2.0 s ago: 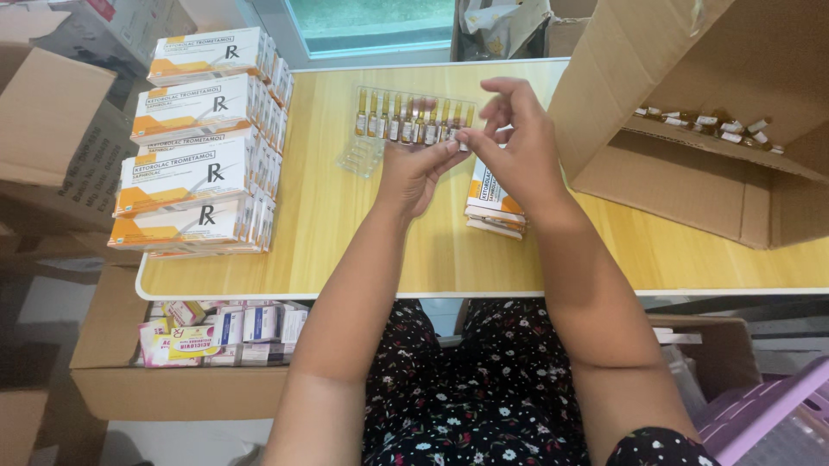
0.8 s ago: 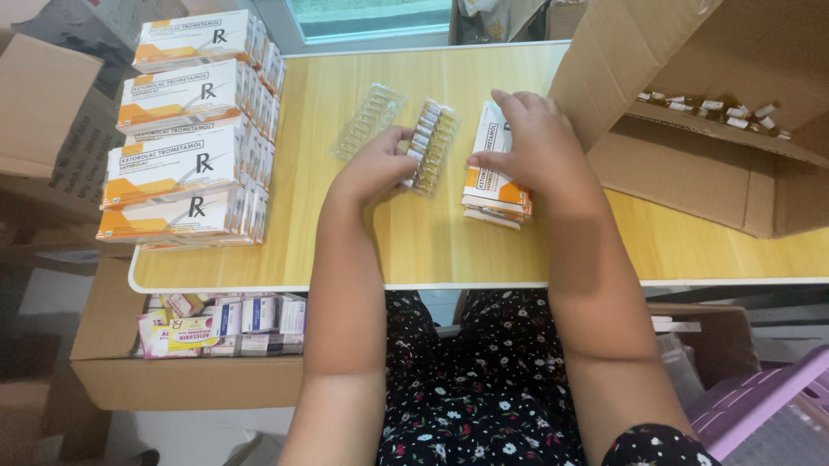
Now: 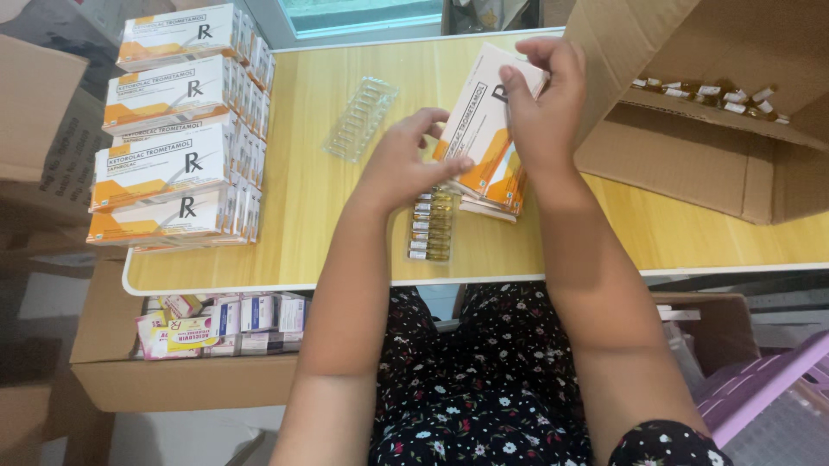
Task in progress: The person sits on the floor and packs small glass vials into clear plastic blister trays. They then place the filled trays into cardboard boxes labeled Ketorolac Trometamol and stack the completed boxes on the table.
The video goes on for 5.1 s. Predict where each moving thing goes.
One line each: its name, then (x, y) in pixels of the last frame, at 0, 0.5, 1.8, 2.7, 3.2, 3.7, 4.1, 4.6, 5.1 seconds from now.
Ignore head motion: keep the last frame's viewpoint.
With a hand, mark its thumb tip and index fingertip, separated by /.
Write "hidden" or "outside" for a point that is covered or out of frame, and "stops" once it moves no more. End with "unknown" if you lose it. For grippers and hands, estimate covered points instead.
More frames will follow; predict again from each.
clear blister tray filled with amber vials: (433, 215) (433, 215) (433, 215) (428, 225) (453, 162) (449, 149) (453, 153) (456, 145) (440, 171)
white and orange Ketorolac Trometamol box: (490, 122) (395, 71) (385, 76) (361, 72) (384, 79) (383, 78) (388, 75) (379, 75) (410, 78)
left hand: (463, 163)/(446, 122) (390, 99)/(390, 79) (370, 96)/(397, 85) (365, 92)/(368, 88) (378, 95)/(392, 88) (382, 95)/(391, 88) (386, 95)/(394, 83) (385, 94)/(387, 85) (408, 100)/(412, 85)
right hand: (502, 74)/(519, 52) (423, 135)/(449, 78) (446, 110)/(458, 85) (418, 267)/(434, 251) (453, 208)/(463, 189) (460, 199)/(459, 182) (465, 200)/(465, 180) (457, 186)/(460, 178) (444, 157)/(447, 149)

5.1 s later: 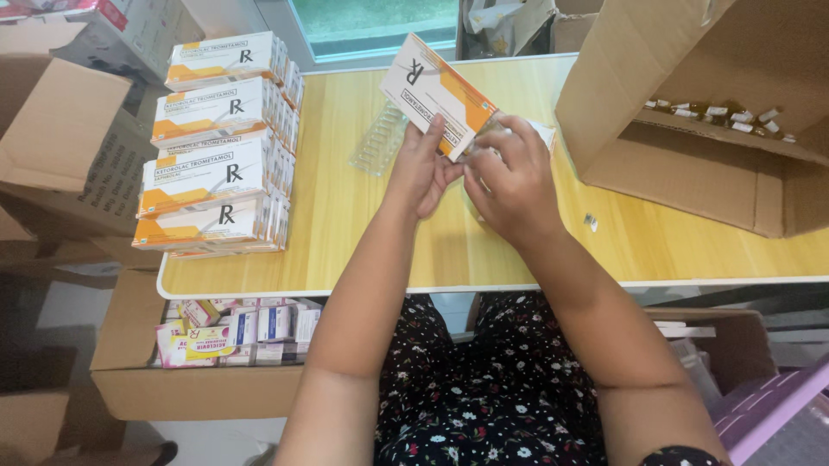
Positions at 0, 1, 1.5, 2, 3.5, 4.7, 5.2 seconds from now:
clear blister tray filled with amber vials: (468, 182) (438, 230) (444, 236) (444, 236) (444, 236) (444, 236) (435, 231)
white and orange Ketorolac Trometamol box: (438, 96) (401, 95) (404, 87) (389, 87) (393, 105) (360, 100) (352, 110)
folded white paper leaflet: hidden hidden hidden hidden (435, 171) (404, 158) (388, 152)
left hand: (435, 116)/(437, 102) (384, 105)/(414, 99) (397, 110)/(407, 101) (365, 111)/(420, 76) (376, 123)/(421, 91) (333, 116)/(381, 88) (310, 115)/(365, 92)
right hand: (471, 169)/(475, 161) (444, 241)/(447, 215) (461, 164)/(430, 133) (436, 174)/(408, 149) (437, 167)/(440, 166) (415, 213)/(436, 169) (435, 270)/(452, 235)

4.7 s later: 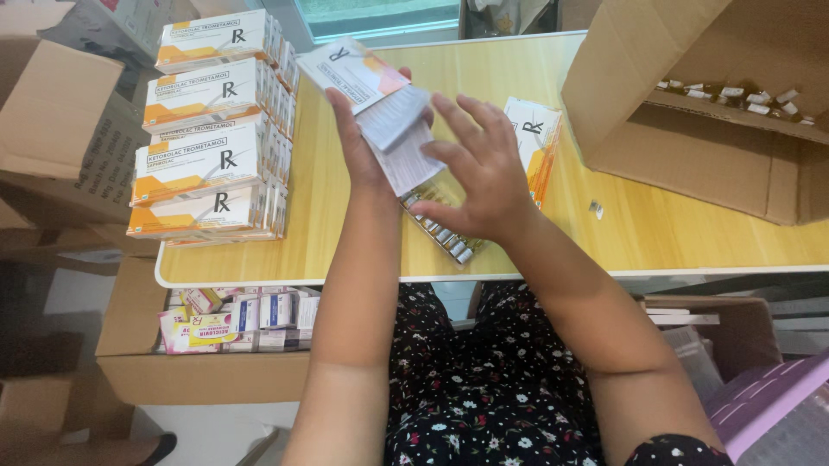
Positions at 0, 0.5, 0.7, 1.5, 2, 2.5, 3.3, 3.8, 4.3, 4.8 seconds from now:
clear blister tray filled with amber vials: (440, 225) (434, 216) (436, 222) (484, 178) (460, 167) (430, 127) hidden hidden hidden hidden
white and orange Ketorolac Trometamol box: (355, 78) (346, 89) (345, 85) (349, 72) (372, 65) (388, 67) (434, 62) (431, 81) (459, 109) (460, 124)
folded white paper leaflet: (402, 140) (385, 133) (385, 132) (392, 129) (416, 133) (412, 135) hidden hidden hidden hidden
left hand: (326, 96)/(377, 65) (302, 94)/(360, 69) (301, 93)/(358, 65) (311, 87)/(365, 59) (344, 93)/(404, 63) (372, 94)/(429, 73) (388, 98)/(455, 80) (368, 91)/(447, 82) (458, 126)/(437, 117) (480, 150)/(431, 91)
right hand: (413, 198)/(434, 151) (434, 257)/(452, 220) (440, 257)/(455, 220) (486, 220)/(502, 177) (445, 190)/(459, 152) (417, 166)/(452, 117) (441, 139)/(458, 103) (459, 115)/(445, 85) (478, 100)/(491, 64) (466, 123)/(475, 51)

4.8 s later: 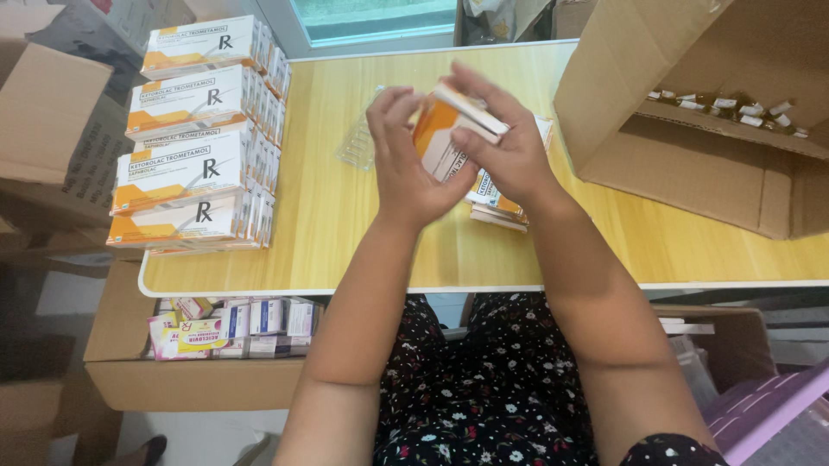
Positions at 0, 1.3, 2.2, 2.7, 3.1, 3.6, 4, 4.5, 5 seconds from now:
white and orange Ketorolac Trometamol box: (453, 133) (442, 147) (435, 152) (443, 141) (454, 140) stops
left hand: (473, 159)/(423, 100) (471, 146)/(412, 114) (415, 119)/(410, 110) (474, 147)/(428, 106) (480, 151)/(447, 112) (476, 161)/(444, 118) (473, 159)/(444, 121) (470, 161)/(446, 121) (468, 163)/(444, 128)
right hand: (459, 132)/(467, 61) (469, 122)/(463, 111) (450, 135)/(449, 111) (473, 110)/(478, 112) (502, 100)/(478, 106) (472, 119)/(468, 114) (465, 128)/(468, 118) (463, 131)/(469, 115) (466, 144)/(473, 133)

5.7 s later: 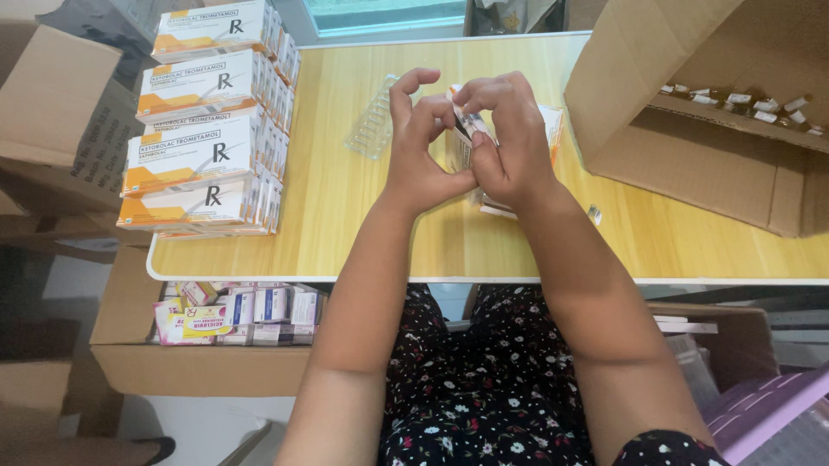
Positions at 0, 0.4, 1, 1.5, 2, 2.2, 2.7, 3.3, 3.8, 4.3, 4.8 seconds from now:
white and orange Ketorolac Trometamol box: (466, 140) (468, 142) (472, 146) (469, 148) (472, 152) (472, 151) (477, 156) (474, 150) (479, 154) (477, 142) (471, 149)
left hand: (484, 155)/(454, 121) (485, 162)/(459, 115) (486, 166)/(462, 112) (487, 173)/(467, 115) (482, 174)/(462, 119) (483, 173)/(460, 118) (496, 179)/(471, 123) (502, 175)/(436, 110) (509, 174)/(441, 111) (479, 132)/(461, 104) (469, 132)/(462, 111)
right hand: (481, 137)/(471, 106) (479, 138)/(459, 96) (469, 135)/(463, 99) (489, 131)/(465, 105) (483, 133)/(468, 107) (486, 131)/(468, 105) (472, 106)/(470, 102) (458, 93)/(450, 97) (453, 101)/(448, 87) (483, 134)/(483, 100) (476, 127)/(476, 122)

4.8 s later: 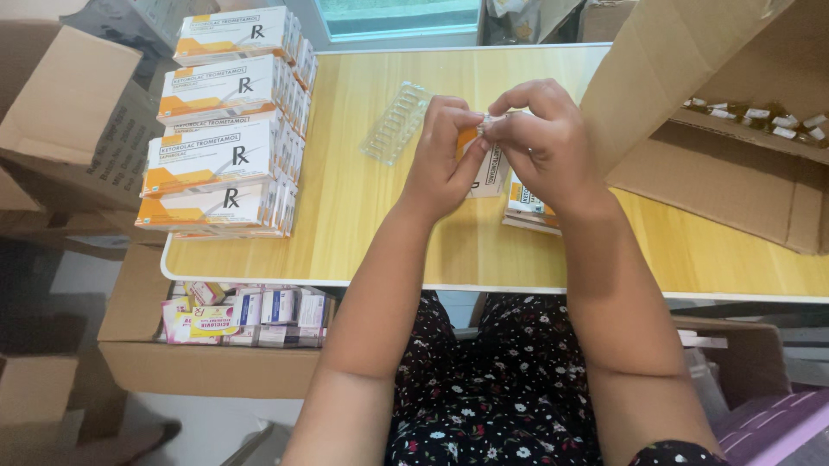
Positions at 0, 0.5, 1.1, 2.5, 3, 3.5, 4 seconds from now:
white and orange Ketorolac Trometamol box: (484, 155) (480, 155) (472, 151) (198, 151) (195, 149) (203, 134) (182, 130)
left hand: (483, 139)/(478, 118) (471, 127)/(469, 118) (467, 130)/(460, 115) (209, 153)/(138, 122) (286, 182)/(220, 117) (276, 154)/(221, 111) (224, 138)/(190, 114)
right hand: (491, 134)/(491, 129) (484, 131)/(493, 128) (481, 131)/(500, 100) (473, 127)/(476, 112) (474, 129)/(473, 120) (470, 132)/(472, 126) (470, 134)/(469, 128)

